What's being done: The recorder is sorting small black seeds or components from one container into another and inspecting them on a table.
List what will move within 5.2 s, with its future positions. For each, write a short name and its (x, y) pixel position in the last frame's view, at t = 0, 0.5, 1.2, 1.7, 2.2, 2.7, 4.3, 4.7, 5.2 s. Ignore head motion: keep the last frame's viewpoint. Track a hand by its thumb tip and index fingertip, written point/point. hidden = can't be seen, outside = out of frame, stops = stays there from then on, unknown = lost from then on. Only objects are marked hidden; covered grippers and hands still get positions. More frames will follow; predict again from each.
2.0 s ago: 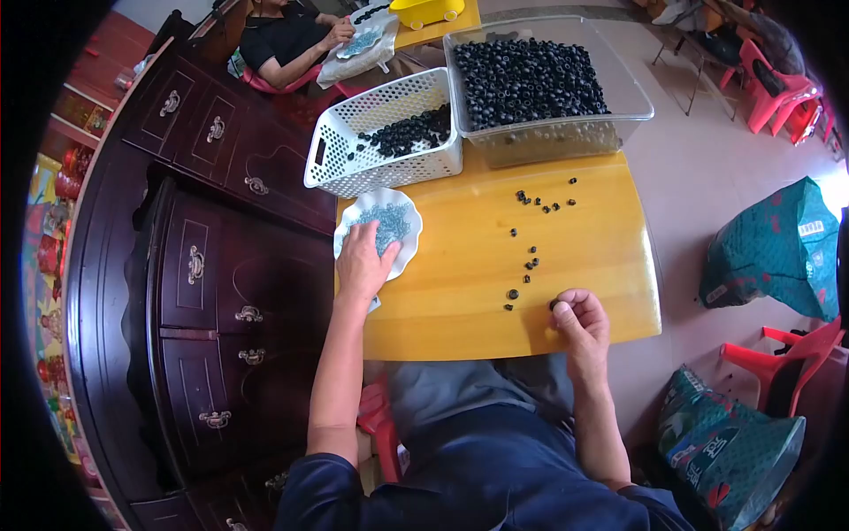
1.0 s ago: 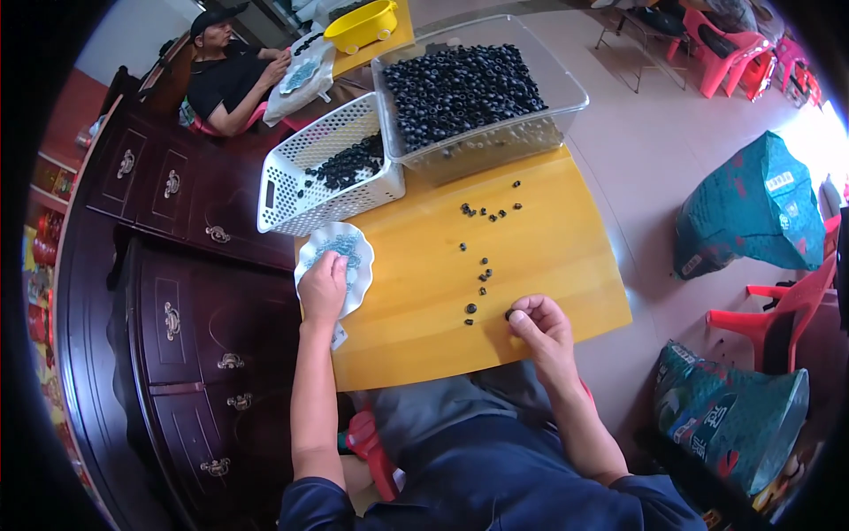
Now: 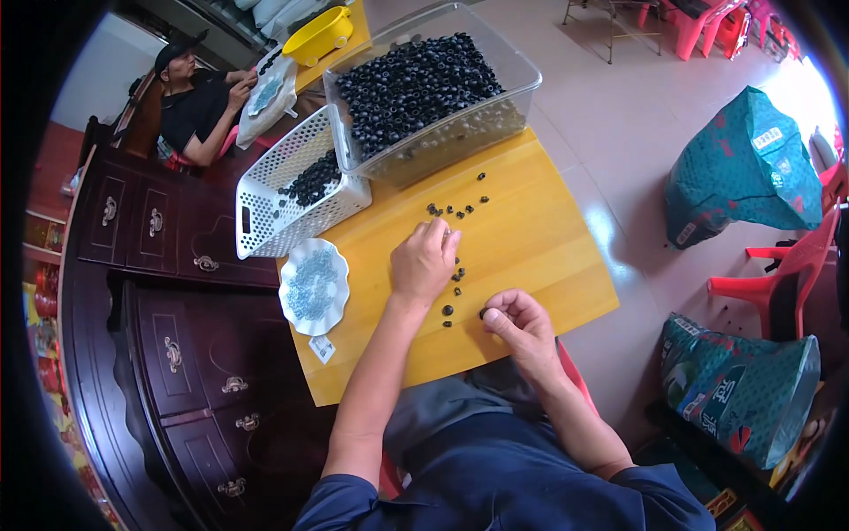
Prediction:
pinch of clear bluish beads: (451, 231) (443, 249) stops
small black plastic insert: (447, 324) (447, 324) (447, 324) (447, 324) (447, 324) hidden (453, 332) (477, 321) (472, 322)
left hand: (453, 233)/(444, 237) (426, 252)/(426, 245) (415, 273)/(414, 260) (415, 270)/(410, 267) (398, 292)/(397, 290) (472, 332)/(466, 326) (449, 335)/(449, 331) (474, 326)/(472, 319) (470, 326)/(467, 321)
right hand: (489, 314)/(490, 309) (489, 314)/(490, 310) (493, 314)/(492, 308) (492, 314)/(494, 308) (495, 313)/(491, 304) (492, 316)/(487, 308) (508, 306)/(499, 300) (497, 311)/(487, 304) (490, 318)/(482, 308)

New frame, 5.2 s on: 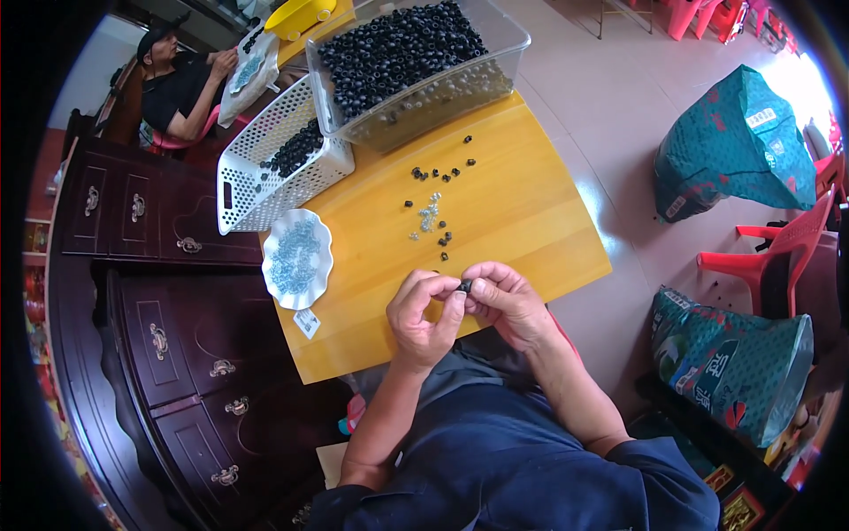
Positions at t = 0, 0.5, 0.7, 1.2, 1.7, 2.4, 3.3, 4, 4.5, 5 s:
round black plastic cap: (466, 285) (462, 295) (459, 308) (457, 315) (455, 317) (306, 196) hidden hidden hidden hidden
small black plastic insert: (460, 287) (456, 298) (458, 309) (457, 315) (454, 317) hidden hidden hidden hidden hidden
left hand: (458, 291)/(454, 286) (455, 305)/(450, 297) (457, 323)/(460, 297) (461, 327)/(459, 310) (461, 326)/(457, 312) (313, 208)/(308, 192) (414, 243)/(413, 239) (408, 277)/(406, 264) (412, 289)/(409, 280) (399, 288)/(395, 286)
right hand: (478, 283)/(469, 273) (472, 291)/(466, 280) (467, 301)/(467, 289) (466, 309)/(476, 299) (464, 314)/(474, 303) (463, 299)/(465, 299) (459, 297)/(460, 300) (455, 304)/(455, 300) (457, 302)/(457, 299) (473, 287)/(472, 286)

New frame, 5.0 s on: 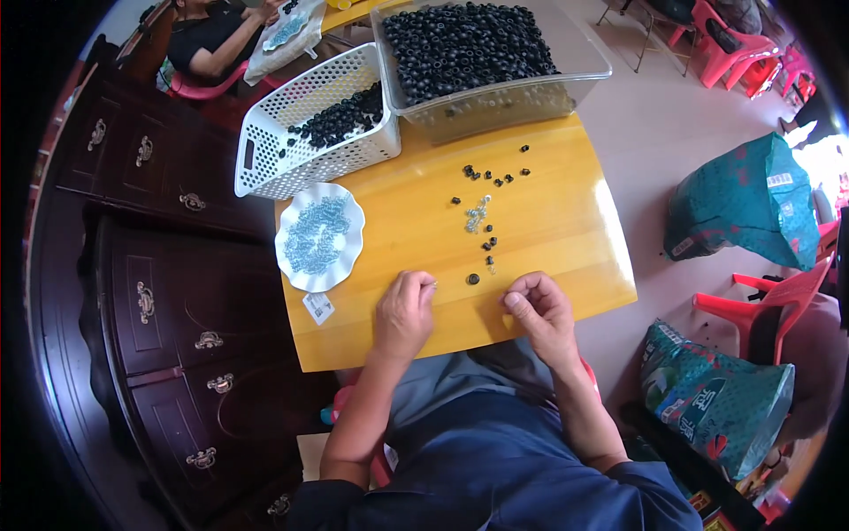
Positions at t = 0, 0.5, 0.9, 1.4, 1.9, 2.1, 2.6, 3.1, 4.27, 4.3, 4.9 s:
round black plastic cap: (472, 279) (472, 279) (479, 284) (477, 307) (480, 313) (482, 312) (481, 316) (484, 316) (488, 305) stops
small black plastic insert: (455, 200) (455, 200) (455, 200) (455, 200) (455, 200) (455, 200) (455, 200) (455, 200) hidden hidden (475, 301)
left hand: (429, 286)/(427, 283) (431, 289)/(429, 288) (435, 289)/(432, 287) (467, 314)/(464, 309) (471, 322)/(468, 318) (472, 322)/(468, 319) (477, 323)/(470, 318) (480, 323)/(473, 317) (450, 203)/(452, 189) (449, 202)/(451, 191) (469, 305)/(467, 298)
right hand: (512, 296)/(510, 295) (488, 283)/(487, 273) (487, 290)/(486, 275) (485, 316)/(485, 302) (483, 321)/(478, 303) (481, 321)/(479, 305) (487, 319)/(477, 306) (488, 316)/(481, 304) (497, 306)/(487, 296) stops

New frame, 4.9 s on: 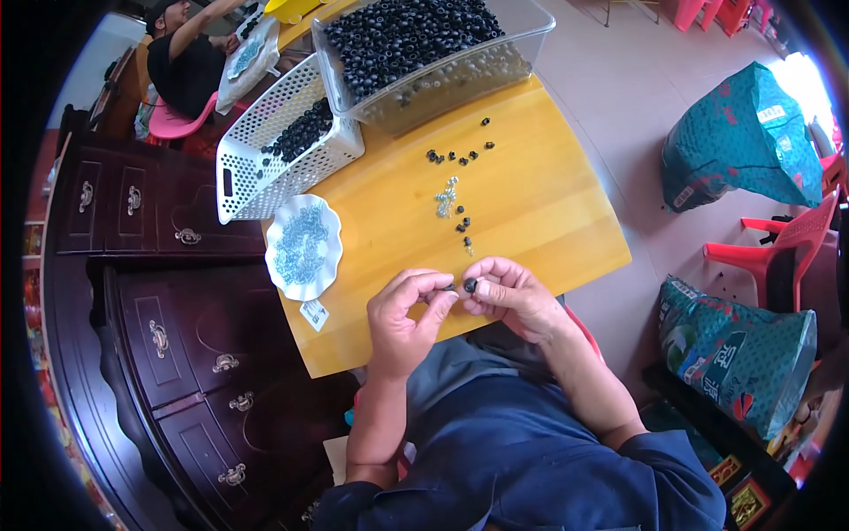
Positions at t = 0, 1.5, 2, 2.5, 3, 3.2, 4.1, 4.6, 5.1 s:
round black plastic cap: (471, 284) (467, 312) (467, 319) (464, 322) (456, 325) (454, 318) (472, 290) (468, 286) (460, 300)
small black plastic insert: (450, 287) (467, 314) (468, 320) (466, 323) (457, 325) (456, 318) (473, 290) (468, 286) (460, 300)
left hand: (448, 291)/(443, 285) (477, 327)/(466, 302) (479, 331)/(470, 312) (471, 338)/(467, 316) (450, 340)/(461, 320) (458, 330)/(457, 311) (473, 298)/(471, 287) (460, 294)/(457, 291) (457, 305)/(460, 287)
right hand: (480, 286)/(469, 277) (476, 311)/(466, 294) (473, 320)/(473, 295) (476, 320)/(475, 299) (482, 308)/(480, 299) (477, 306)/(459, 309) (482, 288)/(466, 287) (474, 290)/(467, 282) (471, 297)/(462, 296)

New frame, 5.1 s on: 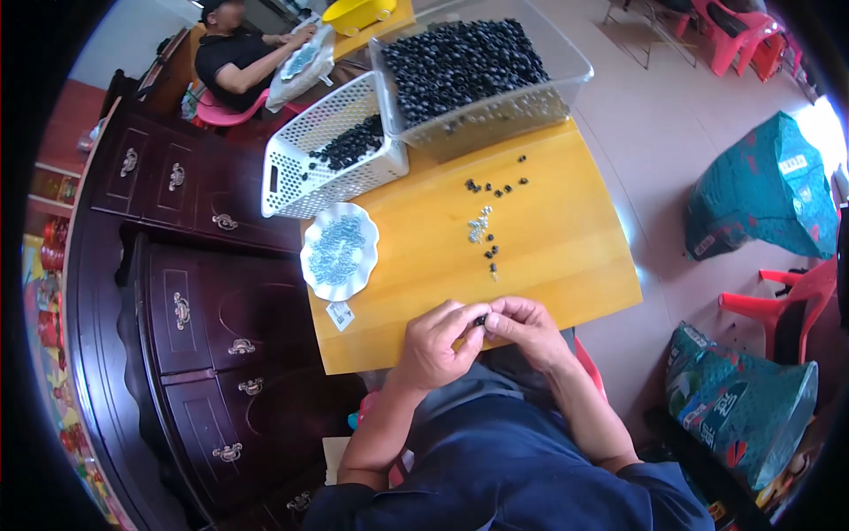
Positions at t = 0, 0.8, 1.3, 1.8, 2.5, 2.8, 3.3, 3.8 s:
handful of black plastic caps: hidden hidden hidden hidden (450, 53) (439, 44) (384, 48) (443, 251)
left hand: (477, 324)/(483, 308) (401, 98)/(393, 66) (459, 61)/(425, 37) (480, 74)/(463, 54) (460, 54)/(448, 53) (450, 41)/(438, 46) (404, 39)/(409, 53) (448, 250)/(440, 249)
right hand: (491, 319)/(483, 317) (490, 311)/(482, 313) (490, 315)/(479, 315) (494, 313)/(483, 312) (494, 312)/(483, 312) (494, 311)/(483, 311) (500, 306)/(489, 304) (503, 300)/(493, 300)

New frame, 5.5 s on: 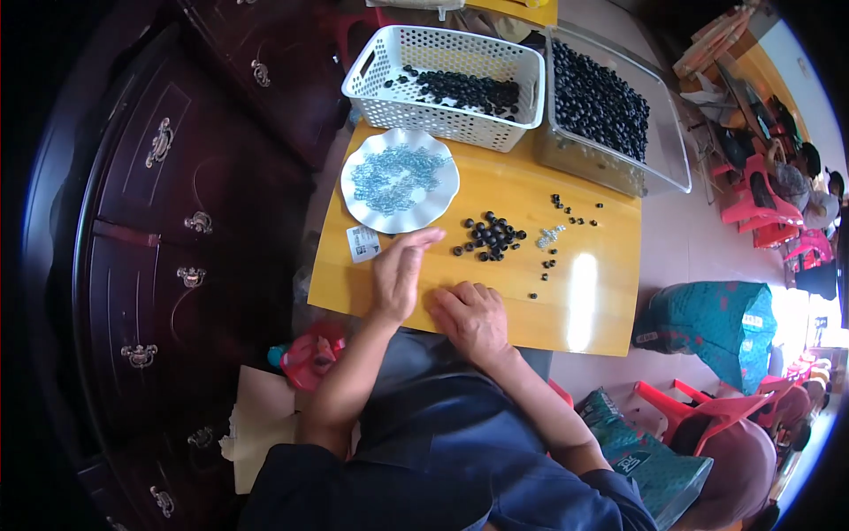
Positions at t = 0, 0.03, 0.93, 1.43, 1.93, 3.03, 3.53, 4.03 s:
left hand: (421, 245)/(436, 231) (411, 248)/(421, 233) (426, 259)/(426, 250) (449, 252)/(453, 240) (472, 269)/(475, 257) (499, 249)/(496, 248) (498, 242)/(493, 239) (496, 240)/(498, 234)
right hand: (440, 311)/(441, 294) (439, 310)/(440, 295) (505, 288)/(510, 284) (529, 278)/(530, 266) (534, 294)/(540, 287) (541, 290)/(545, 284) (537, 285)/(541, 278) (537, 282)/(542, 275)

